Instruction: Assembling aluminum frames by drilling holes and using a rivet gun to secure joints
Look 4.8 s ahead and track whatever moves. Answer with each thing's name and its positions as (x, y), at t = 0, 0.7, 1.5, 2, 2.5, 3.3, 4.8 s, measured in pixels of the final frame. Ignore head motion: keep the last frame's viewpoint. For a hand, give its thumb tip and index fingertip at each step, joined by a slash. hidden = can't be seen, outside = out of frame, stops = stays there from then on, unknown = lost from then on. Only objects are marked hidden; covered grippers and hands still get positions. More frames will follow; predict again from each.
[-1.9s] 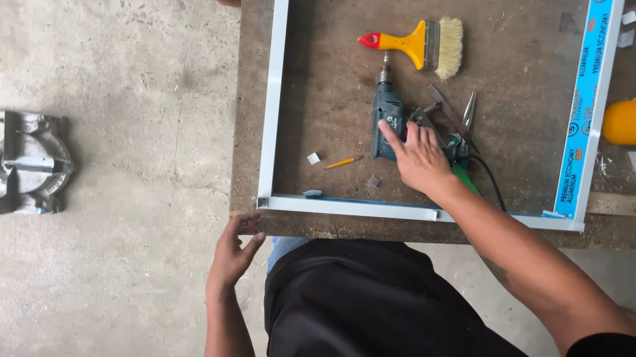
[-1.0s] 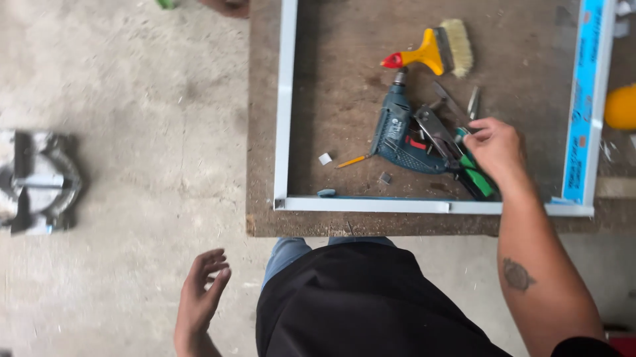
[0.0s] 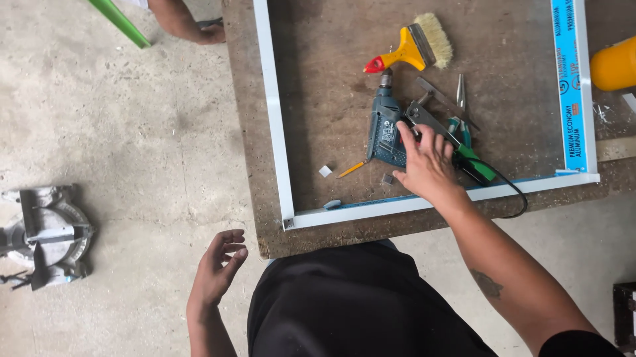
blue-gray electric drill: (388, 129) (418, 87) stops
yellow paintbrush with red tip: (410, 49) (407, 28) (401, 27) stops
small square aluminum tube piece: hidden (400, 147) (301, 216) (284, 223) (287, 223) (283, 224) (282, 225)
left hand: (245, 251)/(243, 234) (242, 269)/(240, 254) (236, 272)/(231, 258) (222, 286)/(220, 271) (228, 284)/(224, 267) (229, 289)/(225, 274) (229, 291)/(224, 275)
right hand: (396, 177)/(401, 125) (437, 128)/(426, 75) (307, 225)/(297, 210) (287, 234)/(279, 213) (292, 229)/(285, 218) stops

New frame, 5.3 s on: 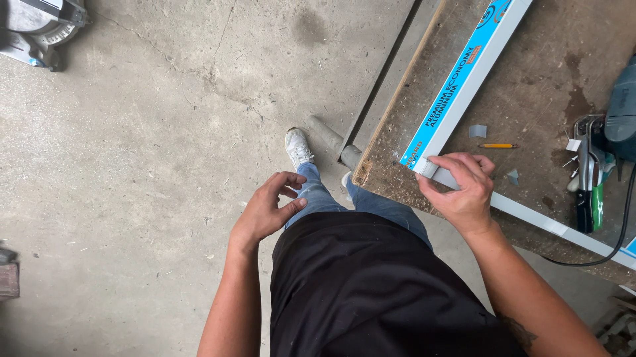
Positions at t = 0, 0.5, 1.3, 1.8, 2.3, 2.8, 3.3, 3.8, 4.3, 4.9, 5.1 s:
small square aluminum tube piece: (426, 168) (426, 167) (427, 167) (434, 175) (465, 161) (491, 149) (514, 139) stops
left hand: (309, 203)/(304, 183) (316, 203)/(312, 181) (319, 203)/(314, 181) (323, 202)/(320, 179) (402, 191)/(395, 158) (419, 176)/(407, 148) (419, 176)/(405, 147) (419, 174)/(406, 147) (419, 173)/(407, 147) (394, 176)/(397, 150) (393, 178)/(407, 157)
right hand: (419, 173)/(430, 160) (419, 174)/(431, 161) (420, 174)/(431, 160) (427, 183)/(438, 168) (487, 160)/(511, 126) (417, 175)/(418, 165) (415, 172)/(418, 166) (414, 170)/(419, 167) (413, 172)/(420, 168) (489, 162)/(501, 128) (504, 160)/(528, 126)

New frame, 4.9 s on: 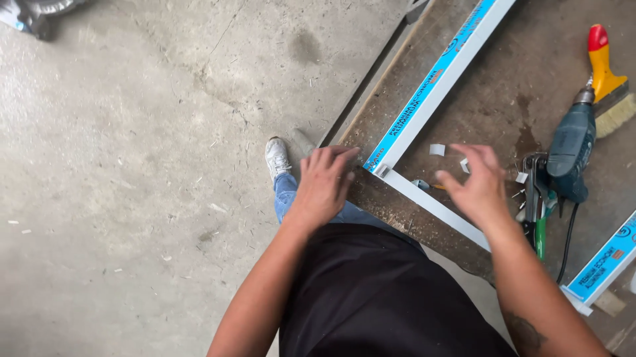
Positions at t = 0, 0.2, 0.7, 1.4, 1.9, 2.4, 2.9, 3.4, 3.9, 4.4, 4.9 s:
small square aluminum tube piece: (465, 166) (465, 166) (467, 167) (407, 178) (389, 171) stops
left hand: (352, 176)/(357, 152) (350, 177)/(365, 158) (379, 161)/(390, 168) (384, 166)/(387, 173) (376, 145)/(394, 136) (373, 150)/(388, 141) (375, 151)/(389, 141) (375, 153)/(388, 145) (376, 154)/(389, 146) (374, 154)/(389, 146) (387, 178)/(377, 144)
right hand: (442, 179)/(454, 149) (456, 181)/(480, 153) (456, 174)/(472, 157) (397, 185)/(418, 161) (382, 179)/(396, 162) (379, 179)/(388, 161) stops

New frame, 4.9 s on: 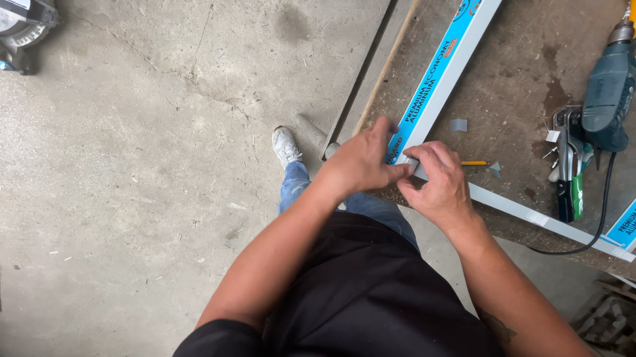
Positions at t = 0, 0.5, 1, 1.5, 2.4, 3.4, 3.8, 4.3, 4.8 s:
small square aluminum tube piece: (411, 166) (414, 164) (410, 164) (407, 164) (407, 163) (405, 167) (405, 168) (409, 165) (437, 126)
left hand: (410, 172)/(393, 134) (408, 172)/(392, 175) (406, 167)/(395, 177) (394, 171)/(371, 170) (364, 196)/(361, 185) (385, 145)/(386, 160) (385, 152)/(413, 169) (377, 140)/(384, 133) (387, 155)/(392, 139)
right hand: (403, 170)/(406, 153) (412, 169)/(405, 153) (415, 162)/(409, 153) (402, 174)/(407, 153) (397, 171)/(405, 153) (396, 171)/(409, 162) (401, 169)/(412, 158) (395, 172)/(404, 152) (406, 165)/(423, 148)

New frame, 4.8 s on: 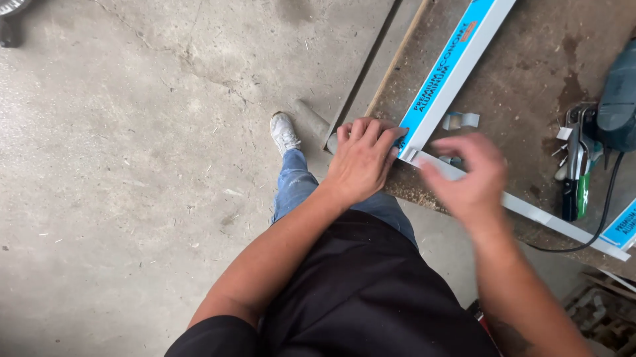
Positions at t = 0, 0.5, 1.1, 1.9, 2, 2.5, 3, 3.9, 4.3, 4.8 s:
small square aluminum tube piece: (452, 121) (452, 121) (452, 121) (452, 121) (452, 121) (448, 123) (418, 158) (414, 155) stops
right hand: (416, 160)/(435, 144) (398, 154)/(412, 147) (398, 156)/(411, 146) (398, 158)/(411, 147) (418, 160)/(435, 131) (454, 138)/(458, 111) (411, 170)/(422, 149) (400, 165)/(413, 147) stops

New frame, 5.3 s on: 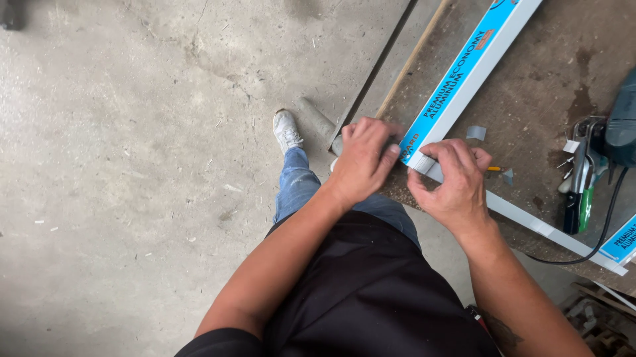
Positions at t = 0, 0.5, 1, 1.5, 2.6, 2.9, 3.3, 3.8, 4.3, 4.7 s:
small square aluminum tube piece: (421, 163) (433, 168) (486, 185) (465, 185) (429, 166) (424, 163) stops
left hand: (397, 147)/(400, 136) (409, 141)/(424, 136) (404, 164)/(434, 157) (409, 167)/(418, 162) (394, 117)/(414, 100) (396, 129)/(399, 111) (397, 133)/(396, 116) stops
right hand: (410, 170)/(422, 151) (417, 177)/(429, 154) (469, 189)/(492, 173) (450, 190)/(472, 174) (413, 175)/(427, 155) (412, 174)/(423, 152) stops

